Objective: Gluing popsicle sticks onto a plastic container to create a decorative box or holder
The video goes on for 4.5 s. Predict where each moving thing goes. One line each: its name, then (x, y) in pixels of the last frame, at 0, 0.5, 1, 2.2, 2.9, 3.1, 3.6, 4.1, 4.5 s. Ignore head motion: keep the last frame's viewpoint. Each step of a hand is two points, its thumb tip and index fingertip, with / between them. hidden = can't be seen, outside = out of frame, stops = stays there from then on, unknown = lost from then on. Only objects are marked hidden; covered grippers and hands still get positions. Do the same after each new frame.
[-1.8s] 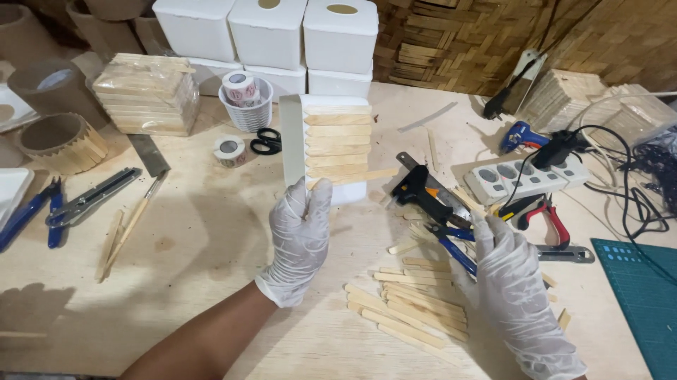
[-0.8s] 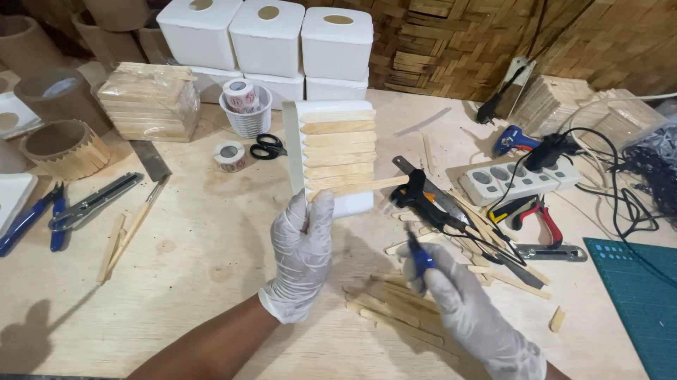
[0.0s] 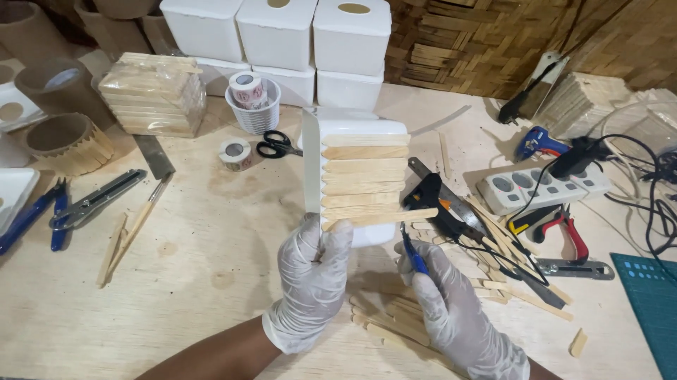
white plastic container clad with popsicle sticks: (355, 180) (357, 189) (359, 193) (359, 196) (360, 195) (361, 194) (364, 195) (365, 197) (352, 183)
wooden popsicle stick: (382, 218) (386, 224) (391, 226) (394, 229) (395, 231) (395, 231) (397, 230) (398, 234) (385, 221)
left hand: (344, 226)/(330, 250) (350, 233)/(342, 245) (360, 235)/(356, 212) (359, 237)/(349, 265) (363, 238)/(350, 268) (364, 237)/(363, 252) (367, 238)/(362, 211) (365, 241)/(363, 249) (353, 226)/(346, 245)
right hand: (420, 275)/(400, 249) (419, 277)/(398, 255) (418, 279)/(400, 254) (415, 275)/(404, 278) (416, 272)/(406, 270) (408, 273)/(398, 266) (410, 272)/(401, 278) (414, 273)/(407, 280) (398, 270)/(400, 226)

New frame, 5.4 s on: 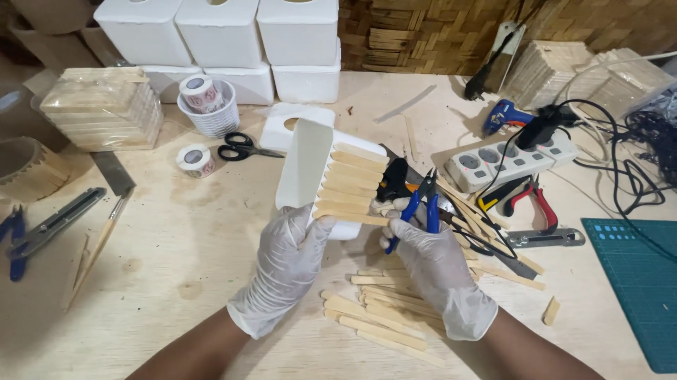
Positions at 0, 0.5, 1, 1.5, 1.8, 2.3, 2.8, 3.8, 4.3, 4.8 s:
white plastic container clad with popsicle sticks: (329, 177) (299, 175) (303, 188) stops
blue-handled cutting pliers: (420, 207) (485, 173) (443, 203) (450, 198) (422, 241) (410, 250) (409, 262) (407, 268) stops
wooden popsicle stick: (358, 217) (400, 181) (387, 252) (372, 248) (369, 229) (372, 224) (376, 234) (381, 241) stops
left hand: (327, 219)/(326, 216) (323, 207)/(306, 209) (357, 245)/(360, 253) (364, 265)/(375, 284) (366, 249)/(378, 268) (367, 243)/(381, 260) (370, 258)/(384, 270) (380, 273)/(387, 262) (380, 268)/(389, 273) (379, 273)/(388, 263)
right hand: (396, 221)/(396, 206) (442, 186)/(452, 165) (419, 230)/(417, 202) (463, 207)/(417, 197) (433, 241)/(409, 248) (414, 259)/(400, 237) (413, 274)/(398, 249) (410, 278)/(395, 259) (411, 280)/(394, 257) (411, 280)/(396, 268)

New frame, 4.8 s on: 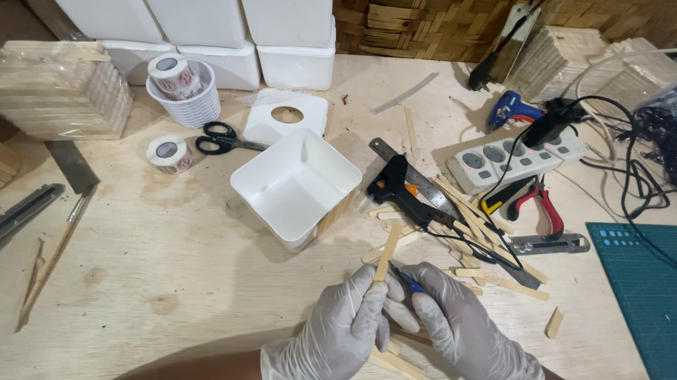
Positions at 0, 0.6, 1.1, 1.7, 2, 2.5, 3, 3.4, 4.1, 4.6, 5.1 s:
wooden popsicle stick: (386, 255) (388, 260) (388, 259) (385, 253) (383, 250) (387, 250) (389, 253) (389, 255) (389, 261) (381, 247) (371, 230)
left hand: (384, 293)/(394, 280) (385, 289)/(397, 304) (386, 291)/(396, 300) (380, 280)/(395, 294) (380, 277)/(394, 288) (382, 276)/(395, 289) (384, 280)/(399, 289) (386, 284)/(394, 298) (386, 292)/(401, 304) (376, 276)/(391, 292) (361, 256)/(385, 278)
right hand: (419, 299)/(399, 280) (420, 304)/(397, 276) (421, 302)/(395, 280) (421, 295)/(399, 274) (417, 295)/(394, 274) (417, 294)/(396, 270) (418, 296)/(398, 278) (412, 299)/(403, 282) (406, 296)/(406, 287) (401, 294)/(396, 263) (405, 290)/(414, 276)

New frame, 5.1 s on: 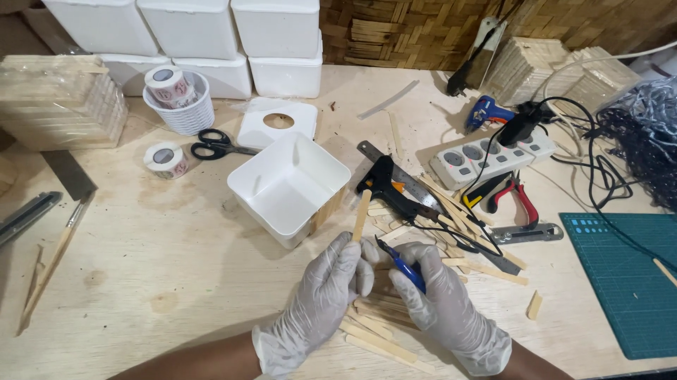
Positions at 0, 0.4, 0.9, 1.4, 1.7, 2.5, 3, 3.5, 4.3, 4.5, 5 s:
wooden popsicle stick: (361, 220) (371, 223) (374, 227) (374, 227) (375, 231) (374, 228) (373, 227) (375, 230) (384, 239) (384, 241) (378, 235)
left hand: (352, 243)/(375, 263) (359, 245)/(376, 260) (367, 251)/(375, 262) (366, 250)/(373, 261) (369, 254)/(374, 264) (368, 252)/(374, 262) (368, 251)/(374, 262) (370, 254)/(375, 266) (378, 267)/(382, 275) (379, 268)/(385, 279) (372, 258)/(377, 271)
right hand: (395, 277)/(403, 264) (400, 276)/(395, 247) (398, 278)/(399, 268) (398, 277)/(390, 267) (400, 278)/(400, 275) (399, 277)/(396, 274) (399, 278)/(392, 270) (399, 279)/(398, 274) (400, 285)/(391, 272) (400, 285)/(396, 276) (395, 282)/(384, 259)

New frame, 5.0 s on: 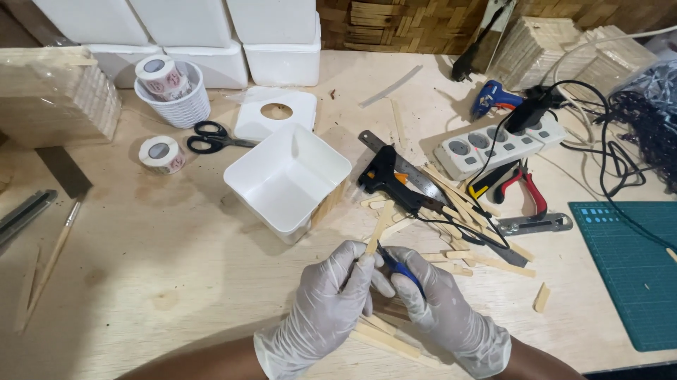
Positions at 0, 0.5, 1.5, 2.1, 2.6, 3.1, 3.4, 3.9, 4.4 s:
left hand: (373, 256)/(378, 268) (366, 250)/(375, 265) (370, 253)/(378, 267) (372, 257)/(379, 270) (374, 260)/(381, 273) (364, 250)/(371, 266) (351, 240)/(376, 257) (371, 251)/(375, 264) (373, 255)/(379, 265)
right hand: (397, 279)/(386, 254) (402, 277)/(395, 260) (397, 276)/(385, 250) (399, 277)/(391, 256) (400, 280)/(393, 260) (393, 280)/(394, 266) (399, 278)/(399, 267) (396, 279)/(387, 247) (399, 275)/(384, 253)

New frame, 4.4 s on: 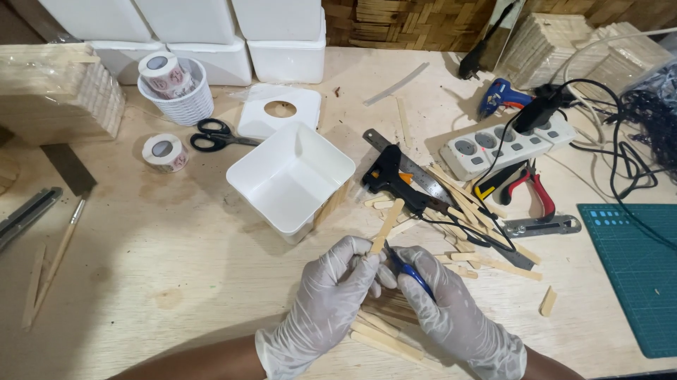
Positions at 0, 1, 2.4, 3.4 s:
blue-handled cutting pliers: (409, 271) (413, 274) (411, 269) (415, 243)
wooden popsicle stick: (386, 228) (388, 236) (375, 246) (364, 275)
left hand: (378, 256)/(384, 266) (380, 265)/(387, 271) (367, 250)/(367, 274) (359, 288)/(357, 277)
right hand: (404, 277)/(389, 254) (404, 279)/(394, 257) (404, 276)/(398, 256) (409, 264)/(427, 224)

